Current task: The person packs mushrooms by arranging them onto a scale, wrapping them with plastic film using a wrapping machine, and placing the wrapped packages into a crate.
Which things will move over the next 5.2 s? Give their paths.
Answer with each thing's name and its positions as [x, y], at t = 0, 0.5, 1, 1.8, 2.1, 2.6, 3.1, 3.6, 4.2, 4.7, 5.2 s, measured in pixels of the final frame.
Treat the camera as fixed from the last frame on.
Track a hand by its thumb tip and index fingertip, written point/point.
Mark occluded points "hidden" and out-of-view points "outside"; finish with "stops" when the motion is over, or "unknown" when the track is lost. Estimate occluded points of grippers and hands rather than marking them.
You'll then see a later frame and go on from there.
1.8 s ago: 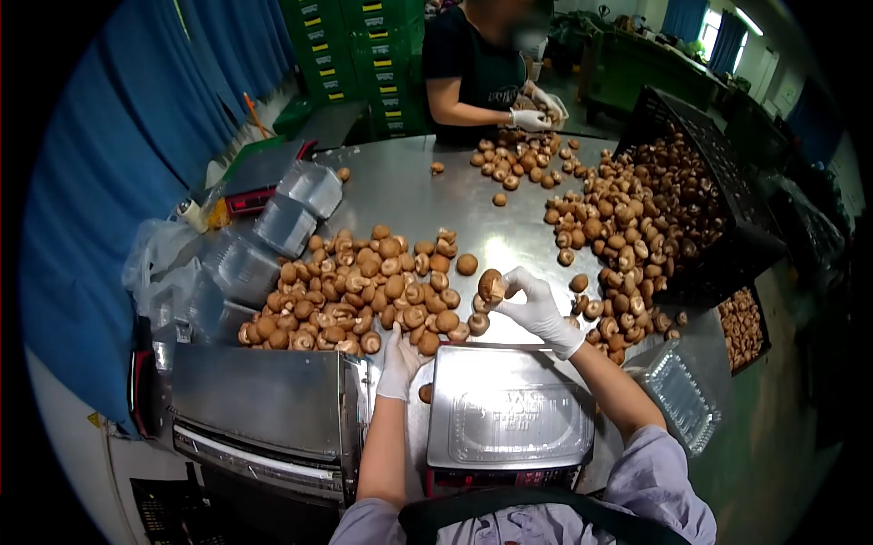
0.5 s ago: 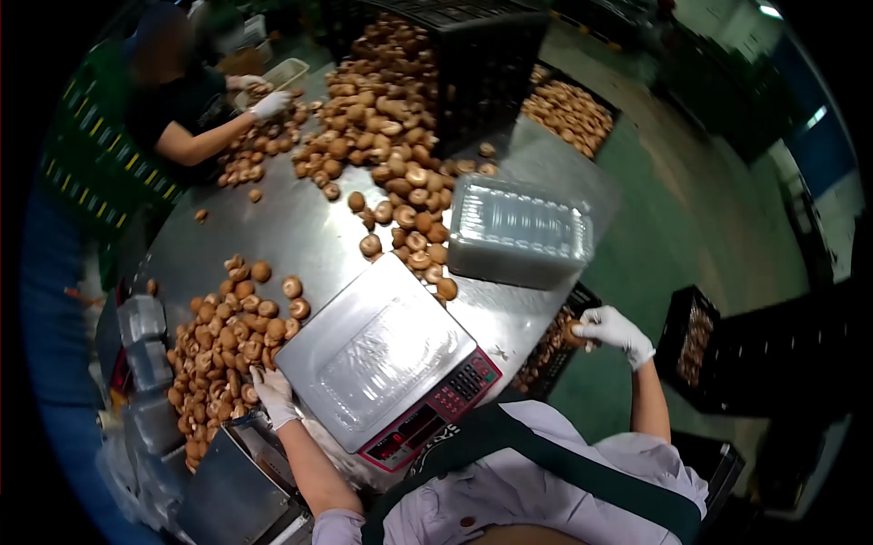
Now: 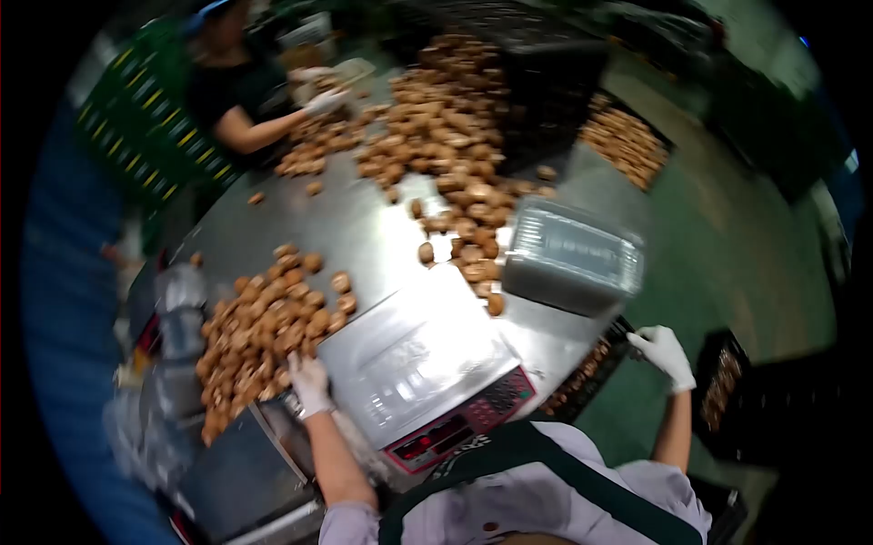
bunch of brown mushrooms: [311, 330] [311, 330] [305, 326] [302, 332] [303, 331] [285, 321] [376, 346] [421, 356] stops
large brown mushroom: hidden hidden hidden hidden hidden hidden [378, 329] [429, 355] [437, 356] [438, 339] [420, 346]
left hand: [288, 354]/[298, 345] [282, 354]/[297, 338] [264, 348]/[294, 325] [278, 345]/[295, 326] [285, 339]/[289, 325] [279, 325]/[268, 313] [372, 362]/[346, 331] [426, 386]/[389, 353] [394, 390]/[357, 363] [403, 384]/[389, 365] [395, 381]/[382, 362]
right hand: [628, 339]/[631, 346] [359, 297]/[354, 259] [302, 309]/[297, 276] [306, 336]/[285, 311] [307, 334]/[286, 315] [299, 327]/[273, 304] [391, 368]/[367, 325] [445, 369]/[415, 318] [460, 363]/[445, 311] [443, 357]/[429, 323] [432, 367]/[408, 343]

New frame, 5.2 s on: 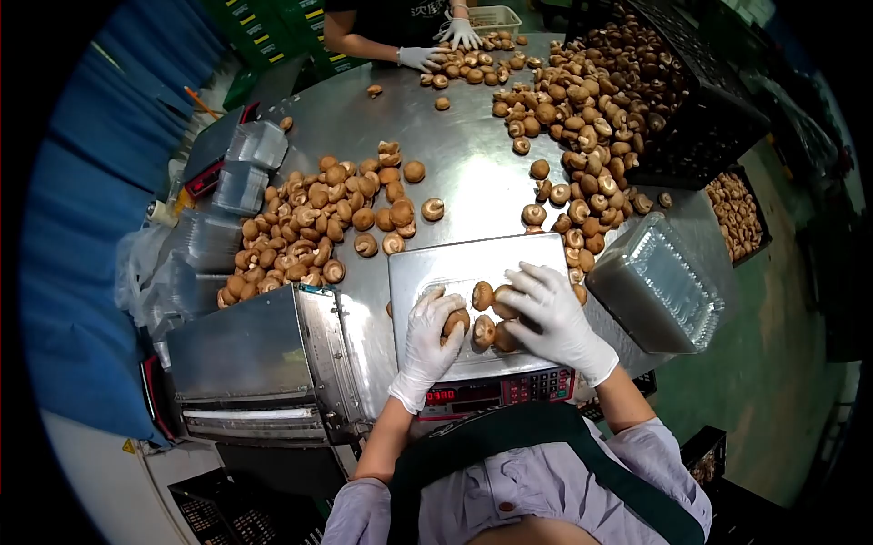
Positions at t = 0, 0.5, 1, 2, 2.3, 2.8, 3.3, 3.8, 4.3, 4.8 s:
small brown mushroom: [390, 309] [390, 309] [390, 309] [390, 309] [391, 310] [360, 270] [351, 250] hidden hidden hidden
large brown mushroom: [510, 302] [513, 337] hidden hidden hidden hidden hidden hidden hidden hidden
orange-brown mushroom: hidden hidden hidden hidden hidden hidden hidden [428, 352] [375, 350] [364, 330]
left hand: [462, 325]/[460, 301] [458, 327]/[444, 293] [383, 325]/[376, 308] [382, 324]/[372, 310] [393, 319]/[380, 303] [372, 273]/[356, 256] [369, 257]/[347, 236] [454, 348]/[412, 299] [368, 344]/[358, 322] [369, 338]/[353, 315]
right hand: [510, 329]/[502, 295] [524, 350]/[518, 319] [633, 378]/[642, 363] [453, 331]/[451, 283] [556, 189]/[559, 151] [570, 225]/[565, 202] [516, 279]/[509, 258] [476, 325]/[476, 273] [468, 343]/[465, 295] [523, 312]/[523, 276]

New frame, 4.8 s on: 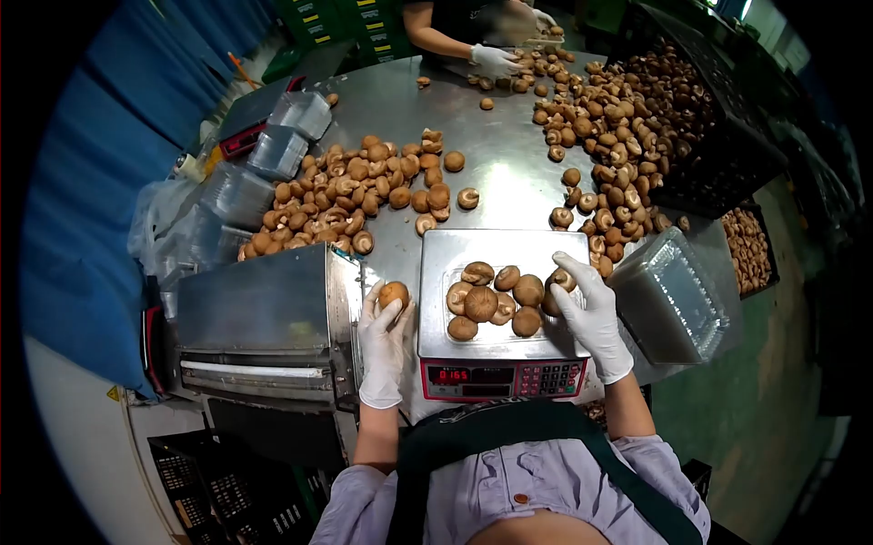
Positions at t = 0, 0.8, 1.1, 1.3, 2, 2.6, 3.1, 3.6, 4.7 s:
orange-brown mushroom: [393, 296] [604, 299] [591, 302] [554, 320] [575, 311] stops
left hand: [397, 303]/[383, 281] [476, 305]/[459, 262] [526, 334]/[526, 275] [526, 332]/[531, 280] [522, 333]/[526, 283] [521, 333]/[525, 285] [426, 243]/[416, 225] [407, 245]/[398, 227] [496, 301]/[484, 260]
right hand: [551, 293]/[555, 259] [597, 299]/[605, 273] [579, 311]/[595, 281] [553, 327]/[552, 297] [577, 319]/[580, 299] [578, 301]/[576, 285] [613, 298]/[612, 281] [610, 303]/[608, 288] [572, 279]/[582, 262]

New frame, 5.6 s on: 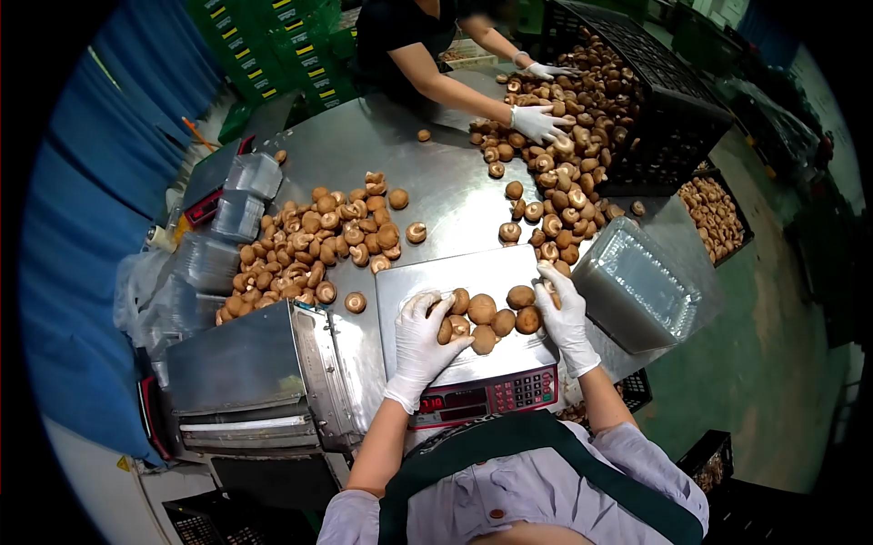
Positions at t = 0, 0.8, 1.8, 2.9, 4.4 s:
clear plastic tray: [477, 320] [477, 320] [364, 354] [218, 378] [213, 386]
bunch of brown mushrooms: [480, 317] [480, 317] [372, 344] [225, 375] [212, 386]
orange-brown mushroom: [528, 320] [528, 320] [423, 371] [236, 392] [234, 391]
clear plastic wrapping film: hidden hidden hidden [229, 445] [206, 475]
left hand: [468, 341]/[452, 301] [368, 329]/[366, 315] [297, 371]/[297, 361] [196, 363]/[195, 350] [172, 476]/[173, 474]
right hand: [534, 291]/[540, 267] [559, 291]/[562, 274] [437, 345]/[446, 352] [217, 380]/[221, 354] [268, 500]/[273, 499]

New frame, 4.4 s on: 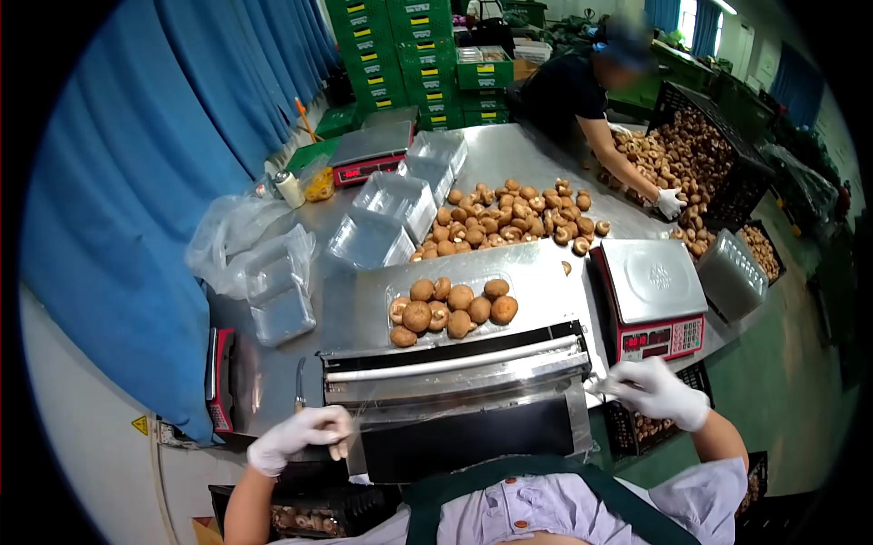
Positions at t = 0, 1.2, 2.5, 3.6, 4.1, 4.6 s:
clear plastic tray: [452, 309] [452, 309] [496, 473] [513, 500] [442, 516] outside
bunch of brown mushrooms: [450, 309] [450, 309] [496, 473] [515, 505] [444, 518] outside
orange-brown mushroom: [503, 309] [503, 309] [555, 466] [586, 477] [491, 491] hidden
clear plastic wrapping film: [467, 406] [448, 305] [494, 469] [512, 496] [441, 513] outside
left hand: [339, 432]/[336, 430] [355, 283]/[366, 299] [444, 496]/[443, 494] [420, 482]/[429, 463] [422, 504]/[416, 500] outside
right hand: [610, 385]/[609, 386] [527, 274]/[535, 269] [560, 448]/[557, 447] [512, 497]/[492, 511] [474, 477]/[462, 467] [454, 473]/[453, 477]

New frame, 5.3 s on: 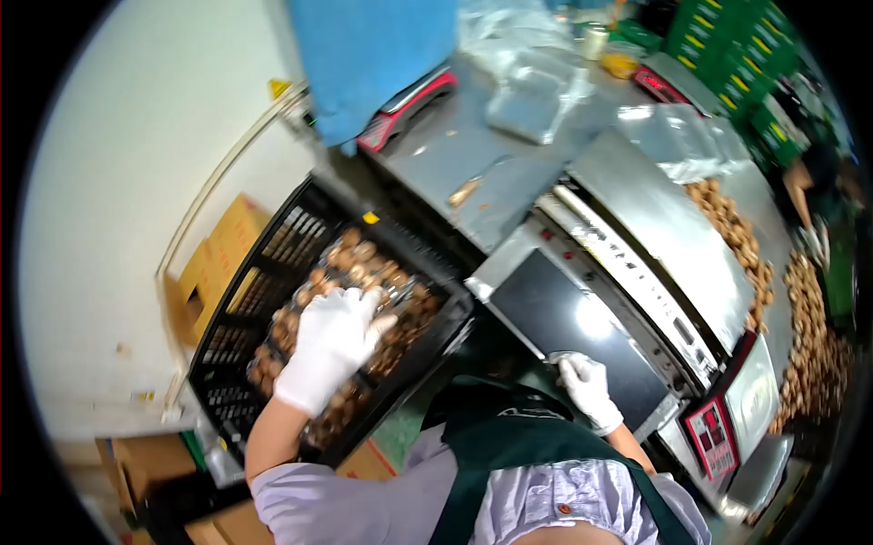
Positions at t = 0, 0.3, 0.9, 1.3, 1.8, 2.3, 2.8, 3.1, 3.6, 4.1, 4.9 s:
clear plastic tray: hidden hidden hidden hidden [784, 483] [780, 470] [784, 467] [764, 419] [752, 411] [743, 409] [743, 409]
small round brown mushroom: hidden hidden [719, 341] [719, 341] [719, 341] [719, 341] [719, 341] [719, 341] [719, 341] [738, 311] hidden
left hand: [385, 319]/[371, 298] [613, 474]/[651, 422] [690, 531]/[702, 523] [723, 544]/[730, 536] [726, 469]/[719, 458] [732, 425]/[726, 410] [734, 386]/[728, 376] [724, 370]/[723, 346] [715, 357]/[716, 329] [739, 315]/[734, 301] [756, 262]/[744, 277]
right hand: [563, 362]/[554, 364] [561, 369]/[555, 364] [622, 430]/[619, 423] [684, 459]/[679, 457] [758, 481]/[764, 476] [769, 474]/[768, 475] [788, 474]/[791, 471] [769, 443]/[774, 437] [762, 444]/[765, 440] [780, 407]/[788, 392] [751, 306]/[757, 272]

